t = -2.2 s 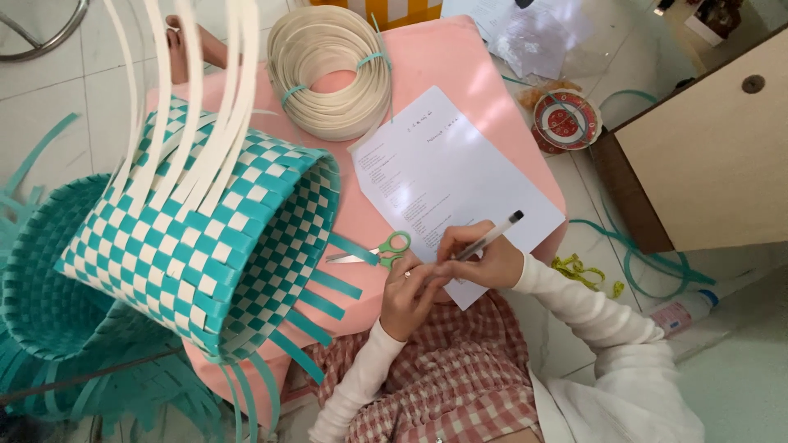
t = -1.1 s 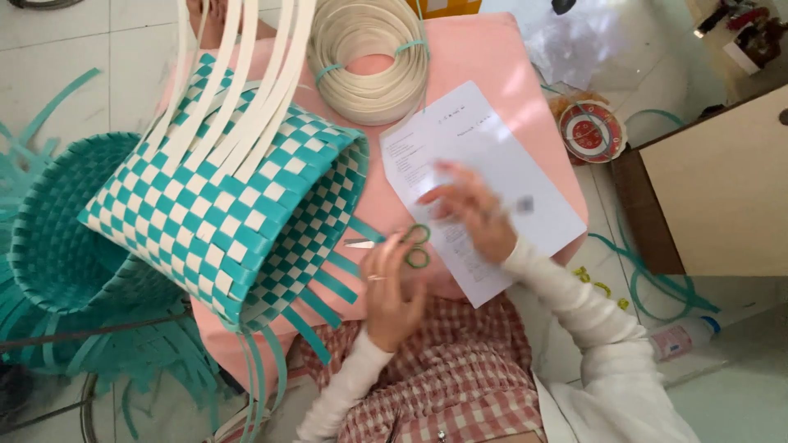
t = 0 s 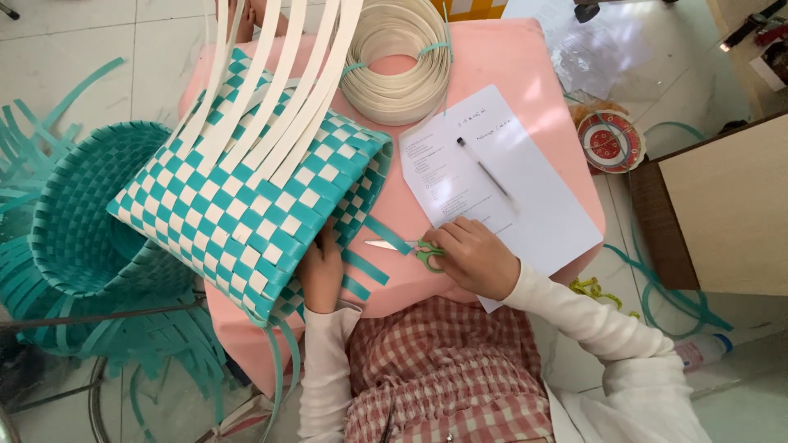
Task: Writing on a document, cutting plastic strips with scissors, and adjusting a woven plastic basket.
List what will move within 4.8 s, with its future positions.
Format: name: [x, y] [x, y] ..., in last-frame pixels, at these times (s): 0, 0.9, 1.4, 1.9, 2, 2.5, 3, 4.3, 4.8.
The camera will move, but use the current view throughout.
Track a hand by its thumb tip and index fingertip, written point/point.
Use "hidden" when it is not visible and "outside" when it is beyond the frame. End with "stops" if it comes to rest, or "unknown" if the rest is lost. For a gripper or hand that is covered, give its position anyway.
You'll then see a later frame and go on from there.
green-handled scissors: [415, 249] [423, 211] [386, 227] [408, 201] [424, 190] [440, 180] stops
left hand: [322, 222]/[326, 221] [333, 214]/[334, 221] [328, 218]/[333, 218] [314, 228]/[321, 229] [311, 230]/[319, 231] [356, 231]/[336, 208] [351, 231]/[336, 208] [362, 215]/[356, 220] [360, 216]/[357, 221]
right hand: [433, 256]/[425, 238] [447, 227]/[436, 197] [407, 242]/[400, 219] [427, 218]/[414, 190] [449, 206]/[433, 167] [400, 218]/[378, 224] [360, 217]/[363, 200] [369, 190]/[364, 194] [367, 191]/[364, 190]

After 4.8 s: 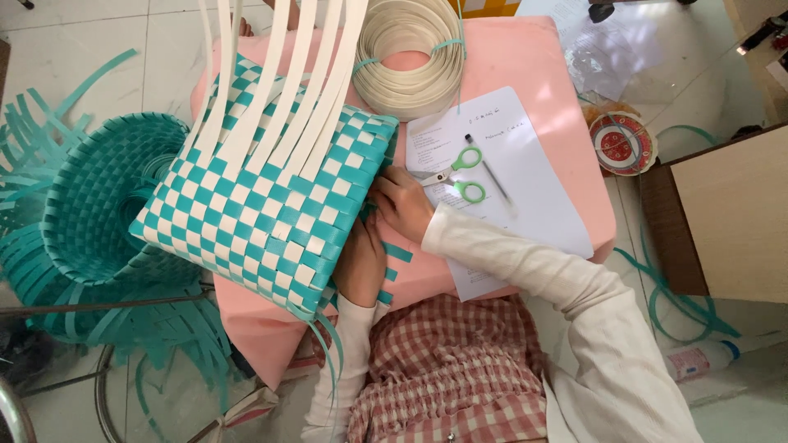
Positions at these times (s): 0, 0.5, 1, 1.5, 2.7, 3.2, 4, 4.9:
left hand: [367, 215]/[364, 220] [370, 217]/[364, 226] [377, 220]/[363, 222] [379, 215]/[363, 212] [381, 216]/[371, 224] [379, 219]/[366, 215] [381, 221]/[361, 215] [349, 230]/[345, 216]
right hand: [374, 190]/[371, 189] [364, 193]/[369, 193] [362, 201]/[368, 204] [381, 192]/[383, 150] [368, 185]/[372, 183] [377, 204]/[381, 188] [375, 210]/[378, 190] [371, 216]/[360, 208]

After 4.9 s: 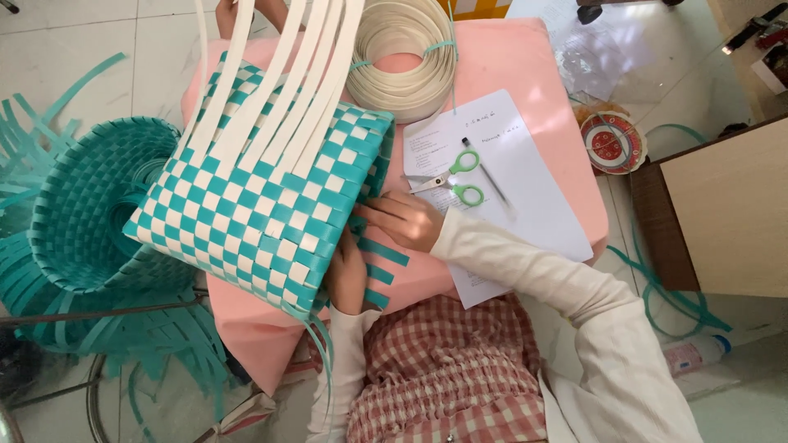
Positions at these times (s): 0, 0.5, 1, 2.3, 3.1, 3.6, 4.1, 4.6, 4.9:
left hand: [343, 232]/[339, 218] [350, 228]/[345, 221] [350, 227]/[350, 224] [357, 229]/[353, 227] [372, 225]/[354, 223] [368, 229]/[350, 226] [368, 230]/[356, 235] [374, 242]/[351, 224] [403, 286]/[393, 244]
right hand: [365, 218]/[354, 210] [374, 196]/[366, 198] [372, 194]/[363, 201] [368, 202]/[364, 199] [371, 204]/[369, 199] [367, 199]/[370, 195] [364, 186]/[368, 179] [360, 187]/[365, 185] [359, 198]/[365, 182]

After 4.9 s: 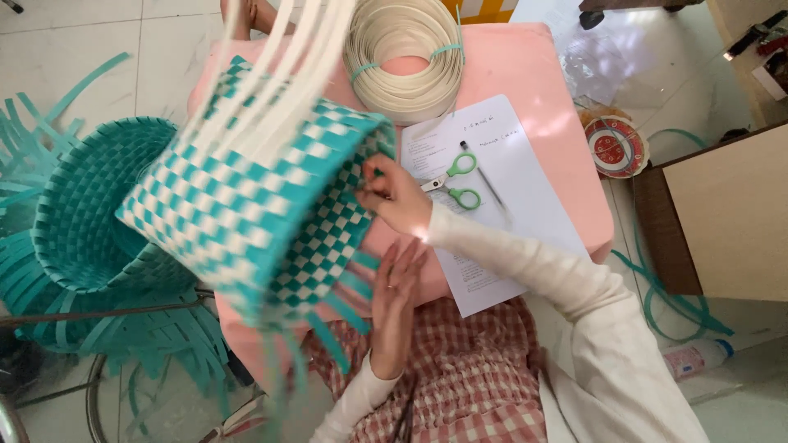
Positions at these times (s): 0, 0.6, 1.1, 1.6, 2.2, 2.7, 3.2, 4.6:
teal and white checkered woven basket: [256, 203] [198, 181] [115, 196] [245, 213] [206, 177] [221, 115] [322, 199] [331, 341]
left hand: [407, 286]/[396, 245] [280, 256]/[277, 258] [31, 309]/[46, 309] [136, 279]/[132, 282] [126, 392]/[89, 316] [130, 308]/[142, 292] [80, 87]/[88, 68] [334, 233]/[387, 228]
right hand: [362, 199]/[369, 183] [347, 253]/[332, 248] [369, 182]/[354, 164] [172, 188]/[62, 147] [144, 30]/[177, 22] [353, 153]/[357, 175] [412, 263]/[430, 285] [469, 204]/[456, 187]

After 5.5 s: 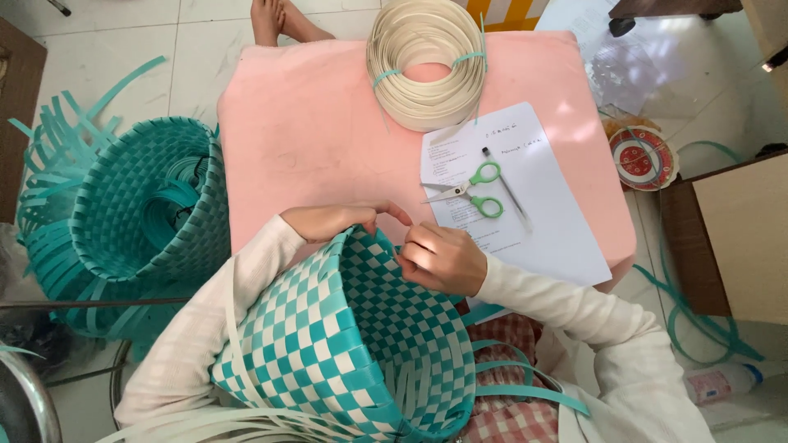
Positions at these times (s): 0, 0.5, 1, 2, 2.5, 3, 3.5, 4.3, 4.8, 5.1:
left hand: [373, 228]/[409, 224] [373, 225]/[409, 217] [377, 229]/[416, 215] [375, 230]/[411, 209] [366, 229]/[408, 202] [367, 235]/[390, 178] [348, 244]/[376, 218] [380, 232]/[401, 203] [388, 235]/[412, 208] [386, 234]/[408, 210]
right hand: [398, 252]/[409, 260] [384, 258]/[394, 262] [383, 252]/[383, 256] [393, 246]/[395, 249] [372, 260]/[374, 244] [384, 255]/[391, 250] [373, 256]/[398, 253] [394, 251]/[401, 245] [374, 284]/[360, 267] [369, 287]/[368, 275]

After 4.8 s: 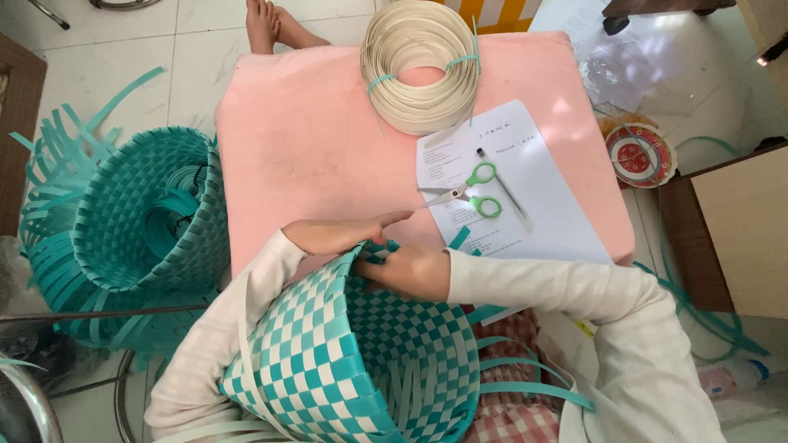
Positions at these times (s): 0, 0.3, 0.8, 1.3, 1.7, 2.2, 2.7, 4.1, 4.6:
left hand: [385, 236]/[410, 209] [383, 235]/[405, 211] [386, 236]/[410, 213] [369, 242]/[374, 257] [349, 229]/[387, 216] [348, 227]/[394, 199] [352, 225]/[395, 194] [358, 225]/[400, 196] [348, 229]/[377, 209]
right hand: [373, 286]/[359, 269] [369, 289]/[368, 277] [373, 288]/[377, 284] [370, 284]/[366, 278] [350, 261]/[359, 251] [352, 262]/[360, 260] [353, 262]/[359, 264] [358, 265]/[353, 265] [375, 231]/[382, 206]

